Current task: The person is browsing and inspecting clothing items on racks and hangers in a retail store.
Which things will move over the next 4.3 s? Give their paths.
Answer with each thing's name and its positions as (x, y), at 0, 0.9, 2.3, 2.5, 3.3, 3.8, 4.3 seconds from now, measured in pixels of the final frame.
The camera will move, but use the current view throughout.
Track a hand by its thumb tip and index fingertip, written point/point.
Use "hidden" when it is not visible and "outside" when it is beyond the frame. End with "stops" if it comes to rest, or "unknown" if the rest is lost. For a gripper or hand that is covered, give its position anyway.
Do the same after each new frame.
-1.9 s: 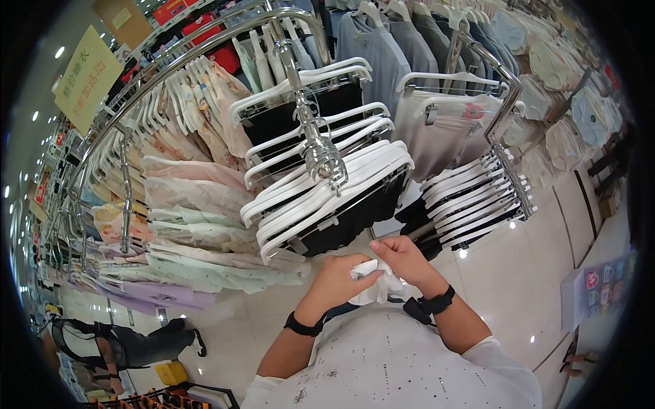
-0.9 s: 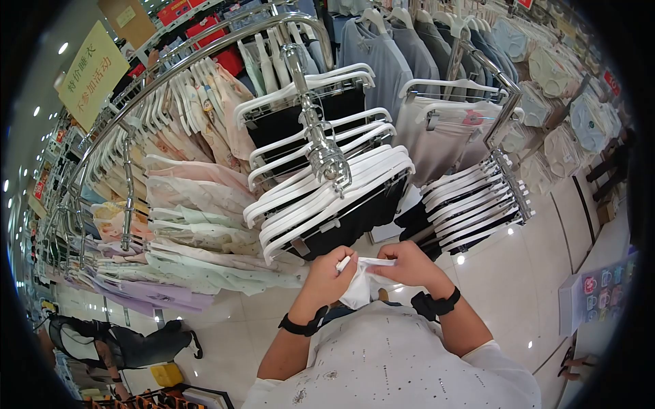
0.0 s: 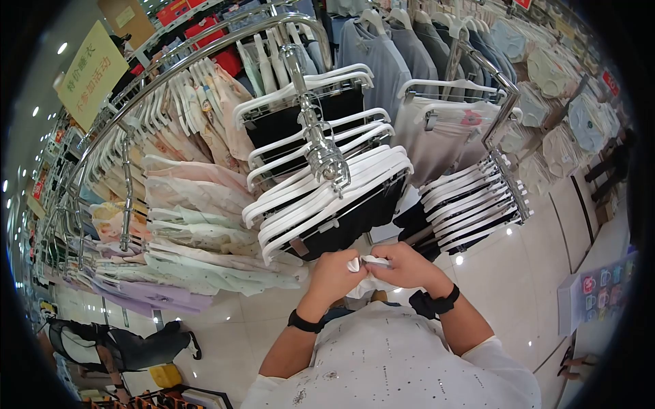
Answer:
white undershorts: (364, 278) (368, 267) (371, 264) (369, 265) (374, 275) (359, 284) (360, 276)
left hand: (365, 264)/(357, 259) (379, 271)/(368, 255) (301, 270)/(301, 269) (321, 267)/(322, 264) (327, 270)/(329, 266) (259, 291)/(263, 292) (306, 277)/(308, 268)
right hand: (371, 268)/(375, 265) (374, 260)/(378, 263) (463, 229)/(457, 224) (435, 238)/(427, 232) (430, 247)/(422, 244) (464, 248)/(456, 245) (431, 258)/(423, 254)

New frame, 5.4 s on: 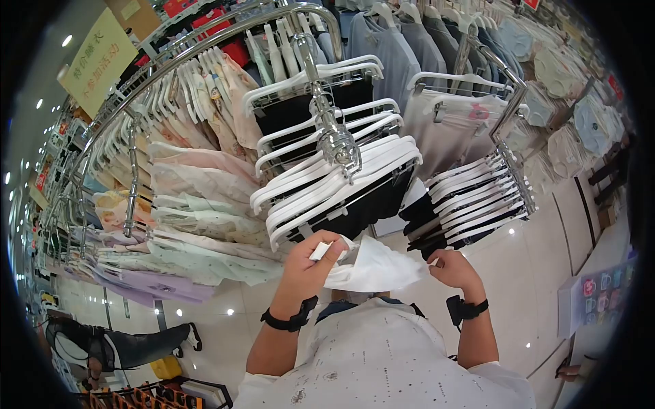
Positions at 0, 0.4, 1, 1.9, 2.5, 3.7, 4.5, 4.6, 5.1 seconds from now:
white undershorts: (374, 268) (338, 261) (345, 269) (343, 260) (329, 273) (335, 261) (327, 263) (324, 264) (330, 264)
left hand: (344, 243)/(343, 242) (353, 255)/(352, 254) (311, 259)/(310, 255) (304, 260)/(305, 262) (297, 259)/(301, 259) (318, 272)/(315, 263) (309, 262)/(302, 261) (305, 262)/(299, 260) (308, 259)/(308, 257)
right hand: (433, 265)/(431, 260) (384, 266)/(378, 245) (387, 256)/(390, 250) (396, 241)/(398, 236) (384, 262)/(378, 251) (339, 260)/(344, 251) (342, 258)/(358, 250) (340, 258)/(359, 250) (348, 257)/(360, 256)

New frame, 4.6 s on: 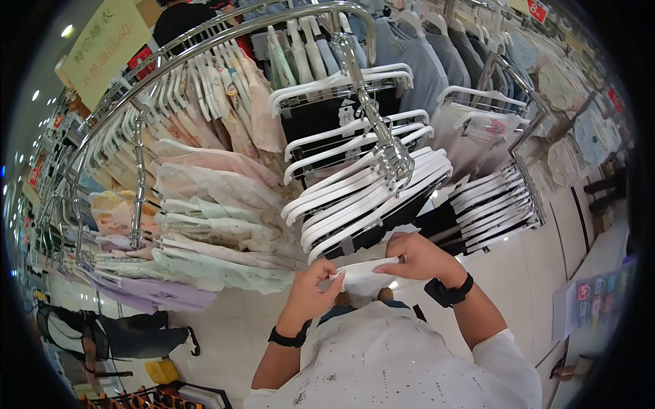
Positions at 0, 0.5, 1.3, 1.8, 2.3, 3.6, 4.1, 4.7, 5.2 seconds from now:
white undershorts: (363, 277) (366, 276) (370, 269) (363, 266) (362, 263) (357, 266) (353, 269) stops
left hand: (343, 275)/(336, 273) (342, 271)/(342, 269) (352, 266)/(348, 261) (351, 266)/(345, 261) (354, 259)/(351, 260) (344, 259)/(349, 260) (334, 255)/(341, 257) (333, 257)/(340, 254) (335, 260)/(340, 262)
right hand: (381, 271)/(397, 262) (387, 269)/(396, 267) (387, 260)/(394, 256) (374, 251)/(377, 247) (377, 259)/(382, 255) (365, 272)/(367, 263) (368, 262)/(367, 253) (364, 262)/(366, 262) (365, 259)/(370, 258)

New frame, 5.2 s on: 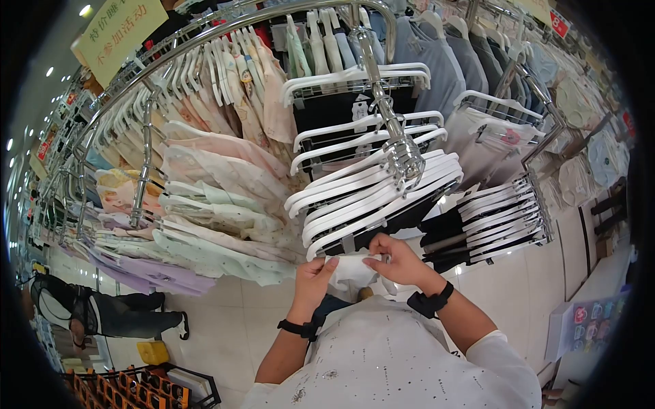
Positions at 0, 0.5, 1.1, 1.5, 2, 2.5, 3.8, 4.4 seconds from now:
white undershorts: (352, 271) (354, 266) (355, 266) (363, 272) (337, 291) (321, 298) (320, 343) (353, 334)
white clip hanger: (389, 210) (389, 210) (389, 210) (389, 210) (389, 210) (390, 207) (363, 328) (371, 328)
left hand: (336, 257)/(341, 260) (336, 258)/(337, 257) (339, 263)/(337, 244) (351, 272)/(350, 267) (333, 275)/(335, 273) (309, 285)/(312, 282) (290, 307)/(300, 306) (334, 293)/(341, 294)
right hand: (366, 259)/(371, 258) (364, 257)/(366, 249) (366, 255)/(364, 251) (373, 264)/(370, 260) (387, 227)/(393, 223) (406, 184)/(416, 188) (395, 328)/(393, 333) (422, 344)/(434, 328)

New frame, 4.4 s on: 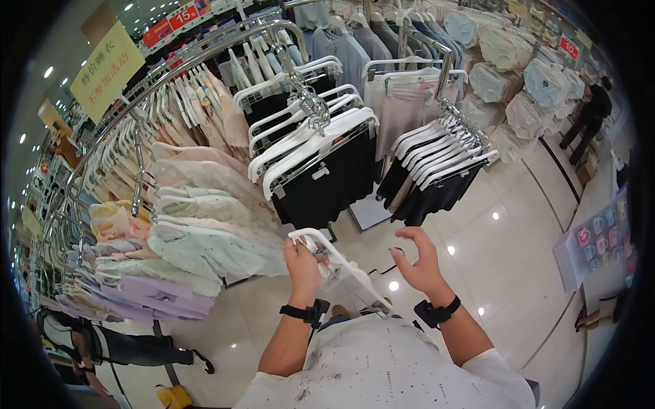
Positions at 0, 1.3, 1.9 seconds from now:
white undershorts: (330, 270) (349, 268) (351, 270)
white clip hanger: (348, 268) (397, 249) (399, 248)
left hand: (300, 233)/(307, 233) (343, 243)/(346, 246) (348, 248)/(349, 246)
right hand: (389, 253)/(393, 234) (376, 241)/(381, 239) (376, 239)/(381, 236)

